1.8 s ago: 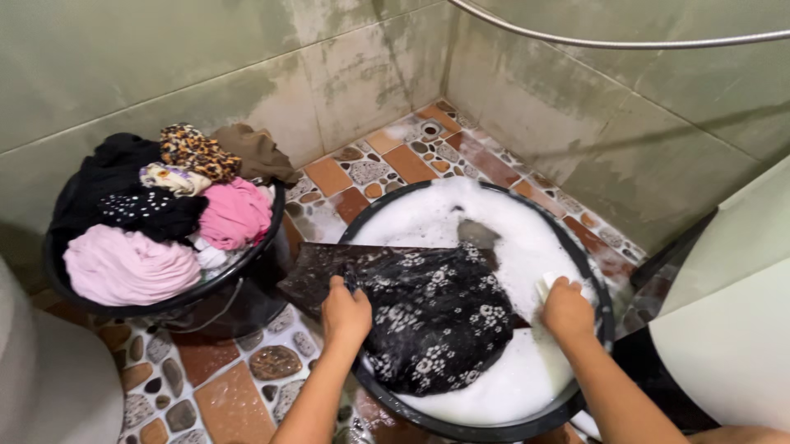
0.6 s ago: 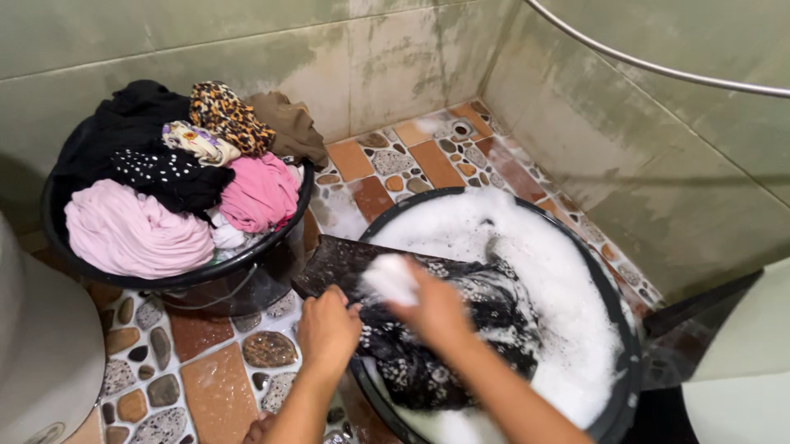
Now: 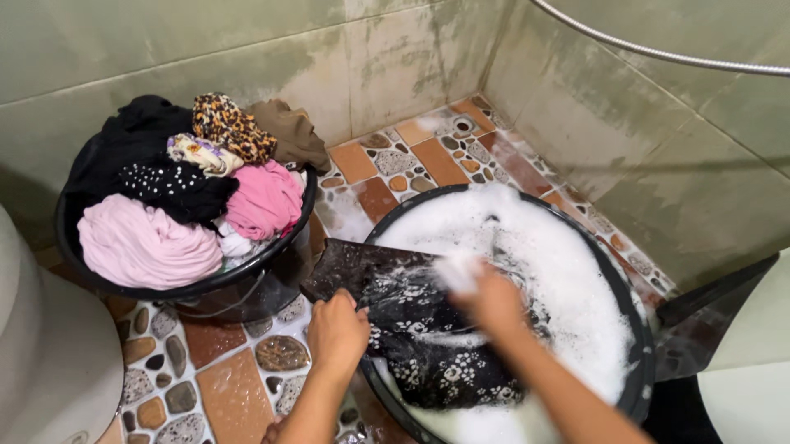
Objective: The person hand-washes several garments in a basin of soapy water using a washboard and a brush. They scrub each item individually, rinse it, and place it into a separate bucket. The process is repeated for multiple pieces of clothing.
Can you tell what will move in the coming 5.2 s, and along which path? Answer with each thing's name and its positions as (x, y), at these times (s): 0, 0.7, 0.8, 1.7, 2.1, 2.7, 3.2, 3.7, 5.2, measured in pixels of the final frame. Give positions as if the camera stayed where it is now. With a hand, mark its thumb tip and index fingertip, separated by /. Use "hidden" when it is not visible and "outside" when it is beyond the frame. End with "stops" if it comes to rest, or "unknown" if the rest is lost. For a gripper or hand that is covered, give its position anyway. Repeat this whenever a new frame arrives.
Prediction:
black floral garment: (444, 335) (456, 340) (459, 340) (461, 322) (477, 325) (479, 319) (479, 319) (451, 321) (445, 309)
white scrub brush: (458, 274) (529, 278) (550, 287) (572, 227) (397, 301) (391, 298) (399, 285) (557, 310) (529, 285)
left hand: (363, 311)/(350, 306) (366, 311)/(351, 308) (370, 311)/(355, 308) (405, 293)/(396, 284) (379, 326)/(368, 278) (378, 319)/(370, 303) (379, 318)/(370, 302) (408, 332)/(358, 331) (395, 335)/(388, 322)
right hand: (455, 299)/(478, 269) (528, 298)/(557, 268) (537, 288)/(564, 279) (559, 229)/(575, 230) (400, 326)/(418, 302) (399, 322)/(422, 290) (401, 318)/(426, 289) (546, 302)/(560, 306) (518, 301)/(548, 276)

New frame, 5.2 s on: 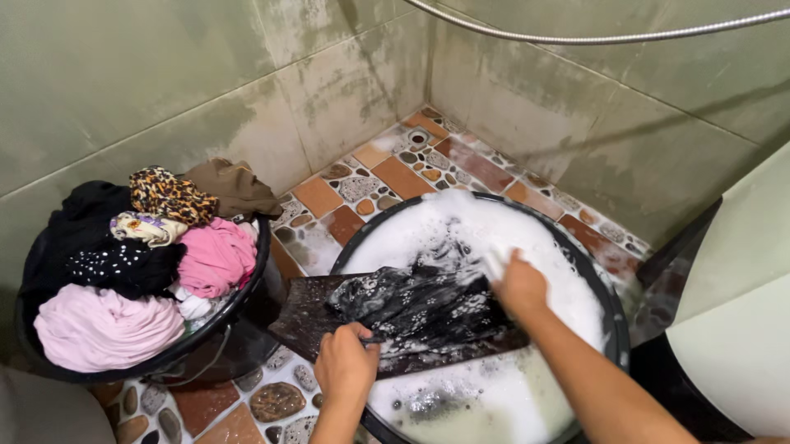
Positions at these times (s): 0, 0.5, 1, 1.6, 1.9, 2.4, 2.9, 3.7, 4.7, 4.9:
black floral garment: (417, 308) (417, 304) (430, 306) (435, 296) (454, 291) (507, 287) (459, 332) (436, 329) (447, 323) (451, 329)
white scrub brush: (497, 265) (510, 253) (521, 271) (547, 354) (589, 351) (706, 271) (588, 259) (500, 256) (520, 255) (524, 271)
left hand: (373, 346)/(364, 335) (373, 343)/(362, 330) (374, 345)/(362, 331) (491, 308)/(482, 283) (474, 332)/(456, 292) (418, 264)/(424, 265) (369, 307)/(356, 280) (343, 328)/(338, 312) (348, 325)/(340, 311) (350, 326)/(335, 308)
right hand: (490, 283)/(513, 252) (497, 270)/(513, 250) (519, 287)/(535, 264) (496, 362)/(489, 311) (542, 352)/(535, 318) (624, 251)/(633, 229) (556, 256)/(574, 251) (494, 274)/(517, 258) (507, 268)/(530, 248) (519, 271)/(536, 265)

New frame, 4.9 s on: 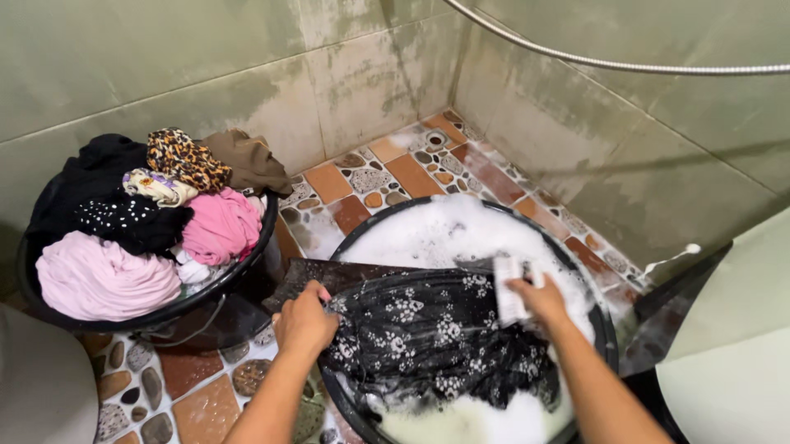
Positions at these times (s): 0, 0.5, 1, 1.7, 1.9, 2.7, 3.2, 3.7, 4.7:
black floral garment: (434, 337) (443, 348) (430, 302) (446, 301) (421, 308) (429, 307) (416, 308) (418, 355) (443, 308)
white scrub brush: (516, 289) (547, 312) (402, 274) (369, 299) (508, 291) (535, 326) (546, 332) stops
left hand: (335, 318)/(323, 299) (357, 327)/(359, 319) (369, 324)/(346, 314) (356, 324)/(341, 320) (353, 323)/(338, 320) (353, 326)/(340, 321) (380, 290)/(387, 284) (381, 307)/(400, 310) (359, 274)/(349, 262)
right hand: (511, 288)/(528, 285) (533, 307)/(531, 312) (397, 293)/(421, 271) (377, 327)/(394, 294) (490, 313)/(509, 296) (529, 325)/(571, 313) (462, 328)/(467, 285) (382, 364)/(376, 369) (536, 273)/(531, 263)

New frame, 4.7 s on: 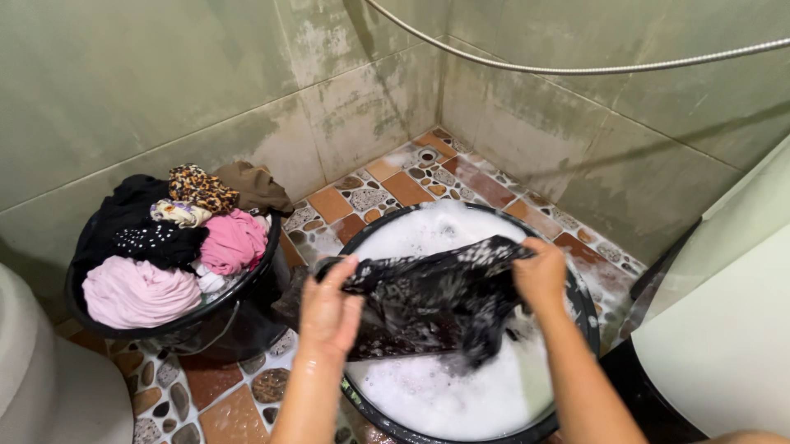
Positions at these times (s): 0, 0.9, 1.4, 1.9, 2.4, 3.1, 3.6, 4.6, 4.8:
black floral garment: (432, 294) (405, 327) (396, 326) (421, 347) (446, 327) (408, 300) (372, 319) (436, 364) (412, 331)
left hand: (353, 263)/(345, 255) (366, 290)/(360, 281) (385, 292)/(393, 295) (413, 308)/(418, 311) (412, 297)/(419, 300) (362, 276)/(367, 273) (371, 292)/(402, 299) (451, 312)/(452, 289) (385, 254)/(393, 250)
right hand: (519, 261)/(514, 252) (449, 342)/(465, 302) (369, 340)/(362, 339) (413, 294)/(416, 313) (483, 269)/(506, 286) (434, 322)/(444, 288) (393, 314)/(383, 346) (434, 344)/(427, 320) (440, 322)/(439, 317)

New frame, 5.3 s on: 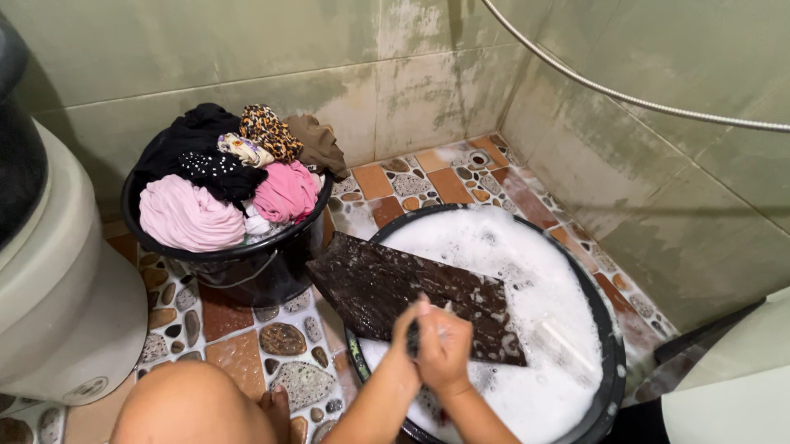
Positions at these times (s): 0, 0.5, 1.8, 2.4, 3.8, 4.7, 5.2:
black floral garment: (417, 342) (421, 357) (532, 299) (531, 336) (505, 325) (483, 368) (451, 346)
left hand: (419, 289)/(430, 310) (435, 308)/(440, 321) (495, 344)/(458, 311) (569, 321)/(567, 306) (485, 259)/(492, 268) (486, 363)/(478, 358) (478, 328)/(457, 340)
right hand: (419, 313)/(410, 334) (392, 345)/(412, 362) (587, 271)/(589, 253) (500, 348)/(496, 318) (522, 276)/(516, 283) (425, 390)/(418, 377) (414, 386)/(411, 375)

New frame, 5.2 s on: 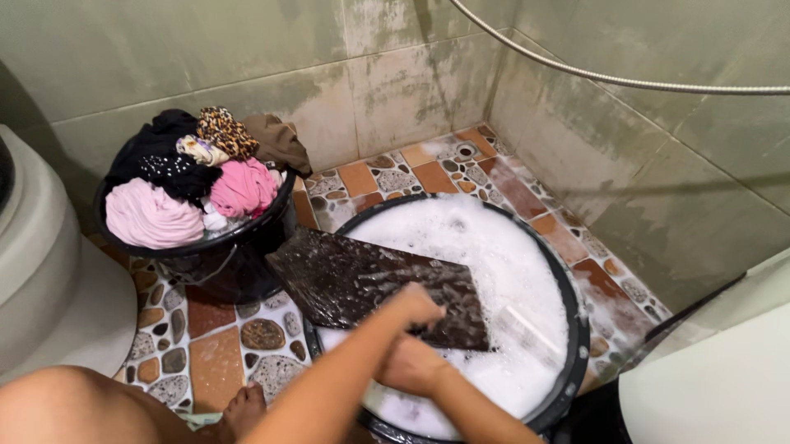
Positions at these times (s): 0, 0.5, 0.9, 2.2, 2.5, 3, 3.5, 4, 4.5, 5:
black floral garment: (417, 331) (379, 299) (277, 230) (194, 177) stops
white scrub brush: (528, 335) (528, 335) (528, 335) (528, 335) (528, 335) (528, 335) (528, 335) (528, 335) (548, 345) (523, 338)
black sock: hidden hidden hidden hidden hidden (432, 223) (454, 220) (469, 235) (433, 305) (433, 296)
left hand: (449, 314)/(432, 326) (365, 271)/(361, 271) (258, 199)/(244, 183) (367, 239)/(365, 207) (399, 253)/(398, 222) (416, 237)/(410, 203) (420, 260)/(421, 252) (412, 222)/(411, 220) (362, 282)/(356, 279) (368, 311)/(363, 288)
right hand: (376, 367)/(373, 357) (398, 264)/(392, 286) (280, 249)/(294, 236) (459, 266)/(486, 258) (454, 267)/(465, 250) (420, 214)/(428, 216) (480, 172)/(503, 163) (563, 226)/(580, 222) (546, 344)/(562, 353) (515, 360)/(552, 338)

